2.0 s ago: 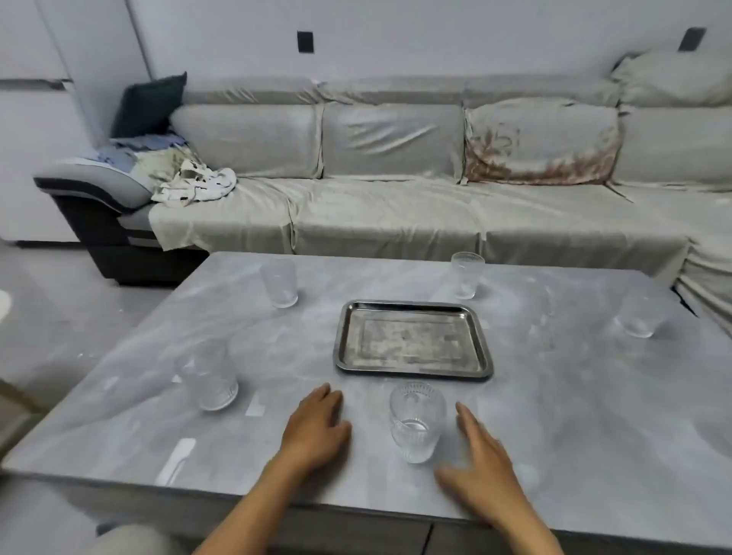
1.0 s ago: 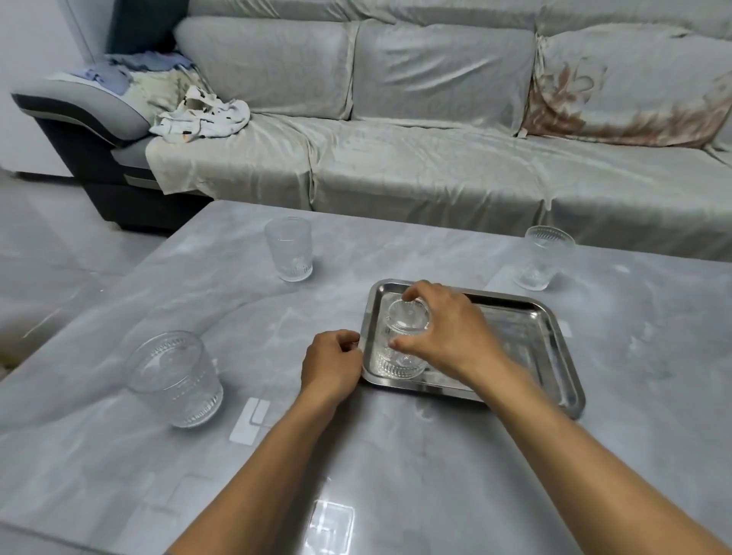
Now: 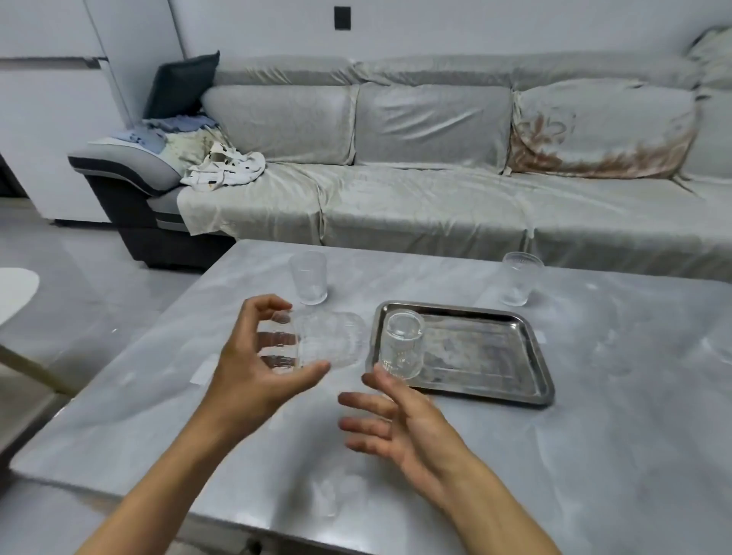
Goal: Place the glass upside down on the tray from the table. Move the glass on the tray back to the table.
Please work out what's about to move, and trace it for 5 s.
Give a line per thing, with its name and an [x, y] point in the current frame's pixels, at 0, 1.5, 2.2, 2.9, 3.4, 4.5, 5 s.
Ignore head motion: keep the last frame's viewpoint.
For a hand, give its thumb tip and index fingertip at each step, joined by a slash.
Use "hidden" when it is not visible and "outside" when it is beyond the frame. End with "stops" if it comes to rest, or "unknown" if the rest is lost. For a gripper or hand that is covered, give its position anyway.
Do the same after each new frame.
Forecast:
clear ribbed glass: [315, 340] [450, 350] stops
clear ribbed glass: hidden outside outside [508, 356] [499, 357] [497, 363] [497, 363]
clear ribbed glass: [309, 278] [309, 278] [309, 278] [309, 278] [309, 278] [422, 274] [409, 291]
left hand: [329, 369]/[291, 309] [525, 399]/[533, 343] [580, 414]/[589, 368] [398, 377]/[395, 329] [395, 379]/[388, 346] [410, 288]/[408, 288] [370, 321]/[376, 316]
right hand: [367, 375]/[358, 382] [616, 407]/[644, 366] outside [489, 368]/[515, 327] [487, 374]/[508, 330] [434, 236]/[423, 265] [395, 281]/[410, 264]

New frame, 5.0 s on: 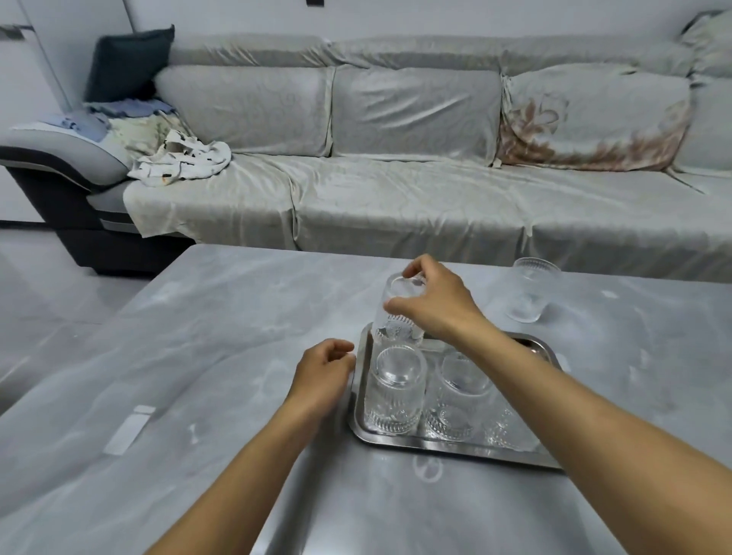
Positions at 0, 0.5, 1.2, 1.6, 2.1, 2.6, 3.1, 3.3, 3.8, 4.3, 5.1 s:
clear ribbed glass: [400, 311] [388, 329] [398, 334] [406, 332] stops
clear ribbed glass: [531, 289] [531, 289] [531, 289] [532, 285] [488, 228] [484, 281] [459, 331] [451, 332] stops
clear ribbed glass: outside outside outside outside outside outside outside outside outside outside [557, 292]
left hand: [352, 355]/[359, 348] [350, 356]/[362, 357] [351, 351]/[358, 342] [403, 289]/[408, 278] [500, 259]/[476, 238] [500, 277]/[468, 278] [408, 332]/[411, 315] [409, 332]/[410, 314] [458, 318]/[450, 305] [601, 391]/[597, 360] [612, 332]/[582, 260]
right hand: [383, 305]/[402, 280] [377, 328]/[391, 301] [399, 290]/[409, 298] [538, 316]/[538, 309] [531, 248]/[533, 227] [474, 303]/[491, 250] [446, 342]/[464, 302] [441, 341]/[456, 307] [539, 307]/[534, 302] outside [664, 324]/[656, 296]

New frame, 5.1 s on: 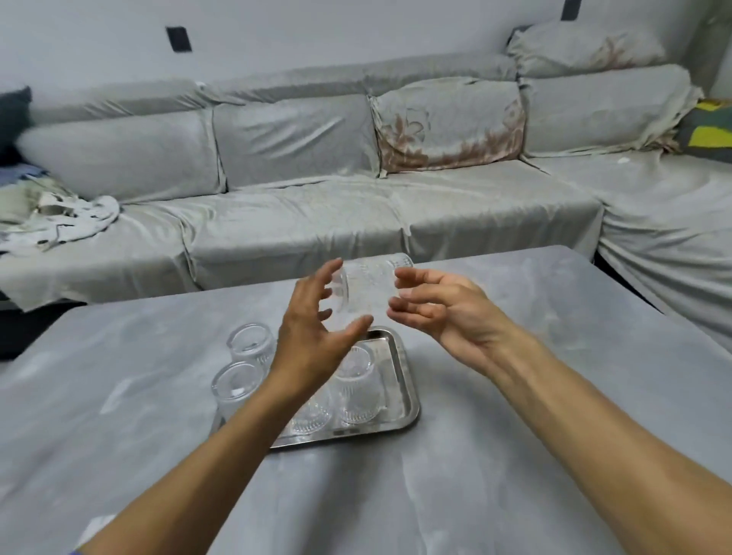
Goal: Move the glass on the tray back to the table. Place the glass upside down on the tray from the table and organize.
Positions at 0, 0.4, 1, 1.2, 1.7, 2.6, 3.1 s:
clear ribbed glass: [372, 286] [310, 296] [370, 311] [361, 329] [350, 335] stops
left hand: [364, 314]/[336, 264] [328, 303]/[284, 258] [222, 324]/[231, 314] [210, 340]/[233, 332] [212, 346]/[241, 341] [233, 427]/[239, 353] [228, 429]/[234, 365]
right hand: [395, 300]/[390, 280] [320, 325]/[329, 280] [345, 324]/[372, 284] [340, 341]/[360, 306] [357, 317]/[350, 323] [382, 411]/[358, 336] [378, 410]/[358, 337]

